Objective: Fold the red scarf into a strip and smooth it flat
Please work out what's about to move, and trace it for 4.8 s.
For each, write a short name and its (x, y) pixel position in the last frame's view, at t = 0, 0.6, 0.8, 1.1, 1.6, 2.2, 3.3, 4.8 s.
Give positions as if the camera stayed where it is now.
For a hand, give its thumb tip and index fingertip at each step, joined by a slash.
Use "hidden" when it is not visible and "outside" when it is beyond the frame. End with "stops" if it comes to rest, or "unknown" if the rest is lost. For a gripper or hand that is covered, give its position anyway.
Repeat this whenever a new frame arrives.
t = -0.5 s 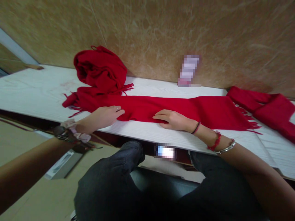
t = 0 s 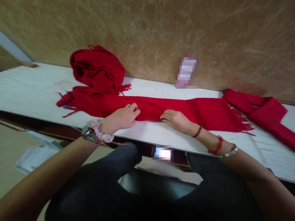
long red fringed scarf: (156, 109) (157, 107) (157, 108) (157, 108) (157, 107) (157, 108) (152, 113) (155, 111)
left hand: (134, 118)/(138, 115) (134, 116)/(137, 116) (133, 115)/(138, 116) (142, 117)/(143, 115) (145, 116)/(148, 117) (148, 120)/(152, 119) (152, 133)/(153, 121) (141, 115)/(142, 107)
right hand: (162, 119)/(160, 121) (163, 117)/(161, 117) (163, 115)/(162, 117) (162, 116)/(160, 117) (159, 120)/(160, 119) (163, 127)/(162, 124) (146, 103)/(140, 99) (170, 114)/(166, 107)

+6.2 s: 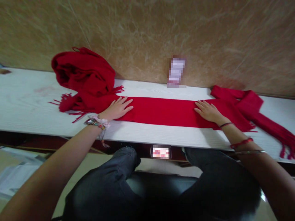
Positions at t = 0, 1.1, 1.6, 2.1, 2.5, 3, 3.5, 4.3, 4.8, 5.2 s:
long red fringed scarf: (159, 111) (154, 108) (155, 110) (156, 110) (155, 110) (154, 109) (157, 109) (159, 109) (154, 115) (152, 116)
left hand: (131, 107)/(131, 100) (95, 110)/(106, 112) (98, 108)/(105, 111) (113, 117)/(122, 116) (110, 119)/(116, 121) (116, 121)/(124, 120) (123, 119)/(133, 117) (130, 120)/(137, 118) (137, 124)/(140, 120) (139, 125)/(140, 121)
right hand: (195, 109)/(194, 103) (148, 125)/(143, 123) (149, 124)/(150, 125) (151, 125)/(148, 125) (151, 125)/(147, 125) (151, 125)/(145, 126) (151, 124)/(146, 124) (152, 126)/(148, 127) (135, 102)/(132, 100) (134, 98)/(132, 98)

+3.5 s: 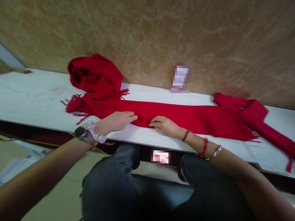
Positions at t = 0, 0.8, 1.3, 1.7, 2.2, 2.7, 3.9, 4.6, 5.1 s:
long red fringed scarf: (159, 112) (161, 113) (156, 118) (154, 119) (155, 120) (156, 111) (161, 113) stops
left hand: (126, 120)/(136, 119) (133, 122)/(140, 120) (139, 126)/(143, 122) (141, 127)/(143, 123) (139, 121)/(139, 112) (131, 125)/(138, 123) (124, 122)/(131, 125) (125, 124)/(129, 127) (141, 120)/(142, 110)
right hand: (153, 126)/(148, 127) (154, 129)/(150, 129) (139, 104)/(136, 103) (138, 101)/(137, 101) (141, 100)/(141, 100) (154, 128)/(151, 125) (158, 130)/(153, 128) (149, 133)/(142, 130) (149, 131)/(143, 124)

